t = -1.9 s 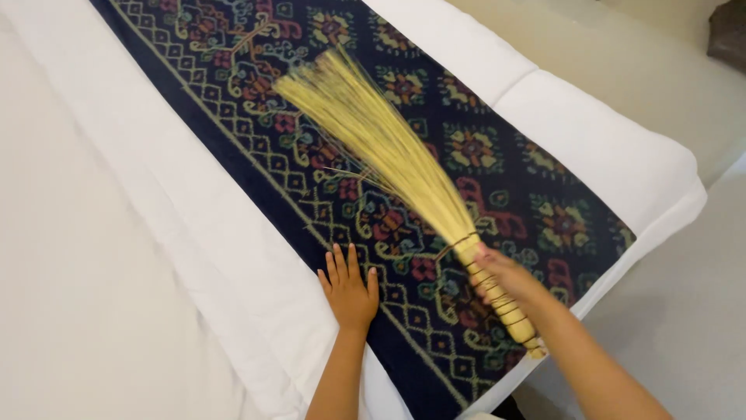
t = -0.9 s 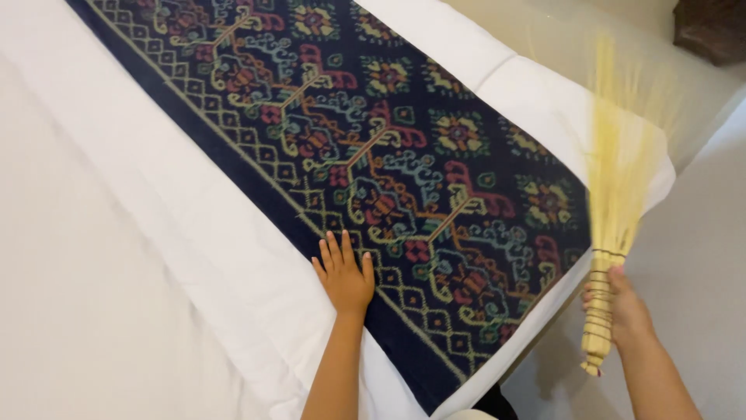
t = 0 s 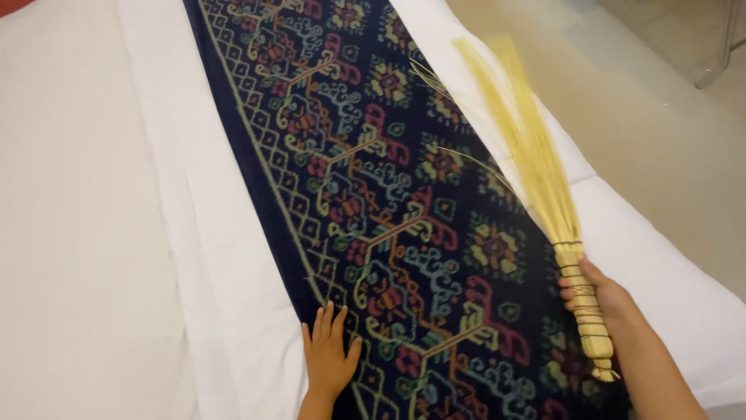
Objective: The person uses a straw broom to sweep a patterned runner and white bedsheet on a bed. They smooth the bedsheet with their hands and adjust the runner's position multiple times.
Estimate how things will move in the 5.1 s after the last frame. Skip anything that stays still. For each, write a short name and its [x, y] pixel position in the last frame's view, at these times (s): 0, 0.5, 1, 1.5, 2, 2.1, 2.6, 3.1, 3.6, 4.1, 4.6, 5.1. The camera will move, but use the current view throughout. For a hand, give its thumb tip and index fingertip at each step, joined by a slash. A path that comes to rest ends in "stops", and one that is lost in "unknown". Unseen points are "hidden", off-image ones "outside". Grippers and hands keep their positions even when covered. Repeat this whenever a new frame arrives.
yellow straw broom: [550, 204] [374, 125] outside [527, 1] [581, 31] outside [467, 261] [148, 350] [102, 337] [150, 65] outside [105, 116]
left hand: [358, 340]/[342, 309] [352, 207]/[320, 196] [360, 242]/[319, 216] [364, 257]/[318, 225] [359, 271]/[313, 237] [353, 274]/[306, 242] [331, 352]/[272, 318] outside outside outside [30, 357]/[60, 314] [22, 363]/[46, 320]
right hand: [585, 257]/[568, 267] [443, 180]/[428, 181] [581, 26]/[565, 37] [518, 7]/[515, 7] [588, 34]/[568, 39] [660, 5]/[619, 19] [550, 392]/[523, 370] outside outside/[133, 413] [171, 142]/[187, 113] [47, 167]/[36, 137] [133, 172]/[143, 138]

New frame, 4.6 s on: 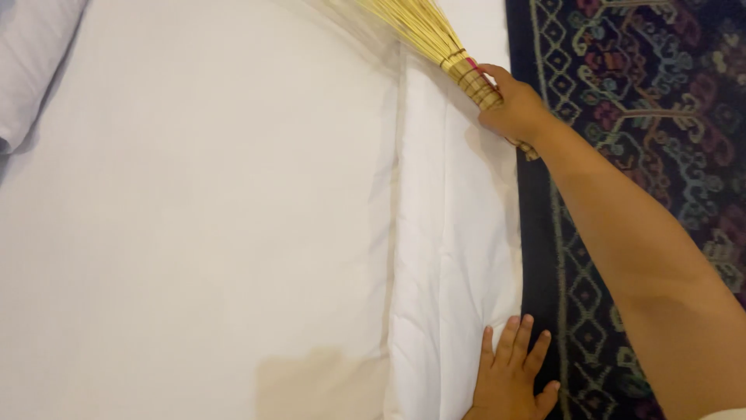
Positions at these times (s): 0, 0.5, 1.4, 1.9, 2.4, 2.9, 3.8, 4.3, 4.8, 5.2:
yellow straw broom: [431, 35] [573, 72] [444, 69] [547, 202] [556, 197] [678, 249] outside [688, 263] [695, 289] [383, 244]
folded white duvet: [455, 187] [455, 187] [455, 187] [455, 187] [455, 187] [455, 187] [455, 187] [455, 187] [455, 187] [375, 267]
left hand: [557, 386]/[546, 332] [552, 391]/[541, 337] [523, 324]/[517, 314] [526, 335]/[523, 296] [495, 277]/[490, 245] [533, 313]/[519, 279] [561, 334]/[554, 301] [571, 381]/[551, 339] [394, 342]/[347, 335] [358, 384]/[352, 373]
right hand: [490, 120]/[479, 68] [585, 165]/[605, 122] [456, 121]/[455, 74] [555, 340]/[578, 302] [539, 318]/[567, 290] [612, 376]/[652, 351] outside [669, 371]/[667, 343] [636, 401]/[666, 374] [442, 346]/[448, 306]

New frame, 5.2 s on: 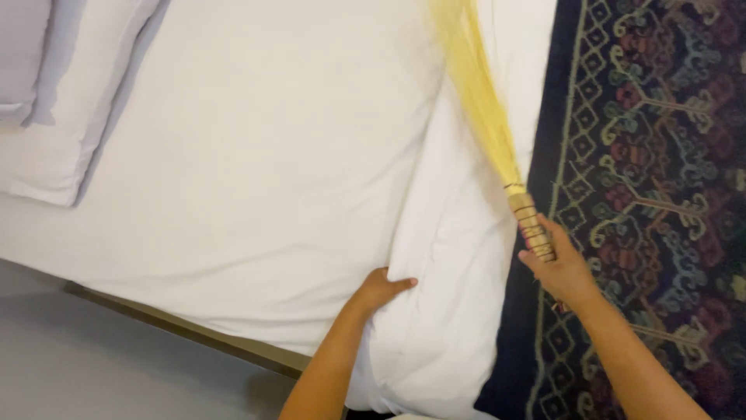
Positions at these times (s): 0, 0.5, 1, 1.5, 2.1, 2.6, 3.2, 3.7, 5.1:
yellow straw broom: [495, 140] [376, 117] [191, 235] [158, 171] [396, 116] [426, 114] stops
folded white duvet: [460, 187] [438, 135] [413, 186] stops
left hand: [413, 283]/[402, 282] [331, 342]/[350, 311] [236, 258]/[214, 239] [231, 272]/[215, 250] [282, 337]/[276, 313] [299, 326]/[297, 318] [283, 347]/[285, 338] [277, 366]/[281, 352] [158, 319]/[147, 326]
right hand: [525, 257]/[545, 217] [427, 236]/[420, 185] [307, 263]/[288, 234] [231, 245]/[230, 211] [385, 218]/[403, 169] [312, 309]/[308, 299] [295, 317]/[301, 321] [296, 328]/[297, 329] [294, 308]/[301, 297]

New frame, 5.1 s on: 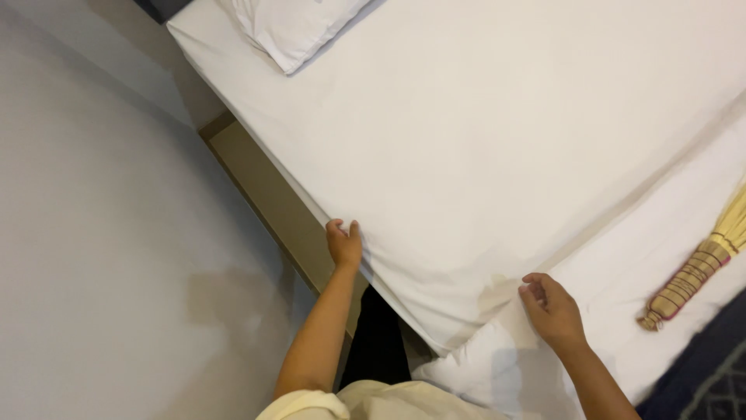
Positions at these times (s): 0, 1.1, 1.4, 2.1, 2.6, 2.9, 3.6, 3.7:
left hand: [356, 222]/[342, 222] [220, 100]/[228, 109] [202, 84]/[215, 94] outside outside outside outside outside
right hand: [520, 294]/[524, 286] [289, 183]/[292, 184] [269, 182]/[278, 181] outside outside outside outside outside

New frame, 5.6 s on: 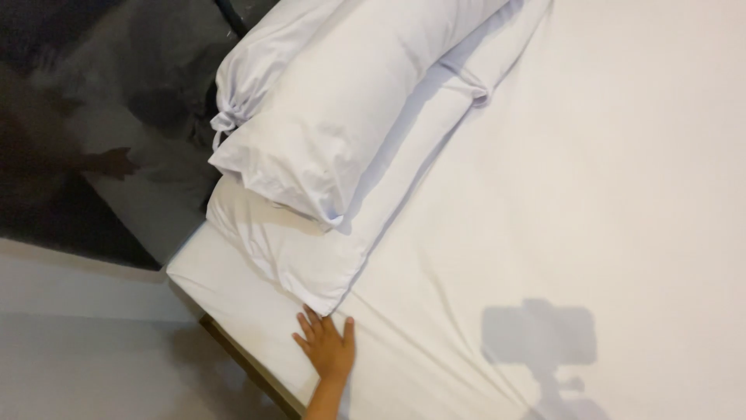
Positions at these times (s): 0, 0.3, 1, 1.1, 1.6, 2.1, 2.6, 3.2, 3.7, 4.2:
yellow straw broom: hidden hidden outside outside [711, 250] [548, 375] outside [646, 416] hidden hidden
left hand: [351, 321]/[320, 304] [525, 319]/[495, 283] [559, 270]/[542, 234] [558, 269]/[541, 234] [554, 318]/[543, 277] outside outside [507, 324]/[504, 300] outside/[643, 394] outside

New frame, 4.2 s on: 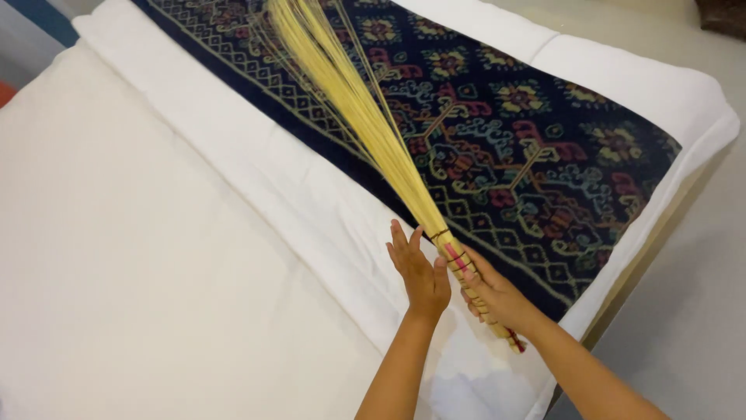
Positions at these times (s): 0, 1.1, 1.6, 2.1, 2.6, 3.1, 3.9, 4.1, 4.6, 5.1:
yellow straw broom: [390, 163] [703, 147] [609, 226] outside [264, 403] stops
folded white duvet: [291, 192] [291, 192] [291, 192] [291, 192] [360, 228] [349, 246] [366, 245] [362, 248] [359, 260] [360, 253]
left hand: [442, 253]/[422, 226] [501, 229]/[476, 199] [505, 287]/[479, 252] [394, 351]/[368, 334] [325, 325]/[340, 321] [350, 357]/[361, 340] [367, 376]/[384, 361] [376, 378]/[390, 368] outside [344, 352]/[361, 336]
right hand: [468, 272]/[461, 248] [673, 243]/[660, 239] [626, 276]/[607, 256] [538, 380]/[547, 354] outside/[403, 377] [425, 417]/[427, 391] outside outside outside/[441, 409] outside/[441, 416]

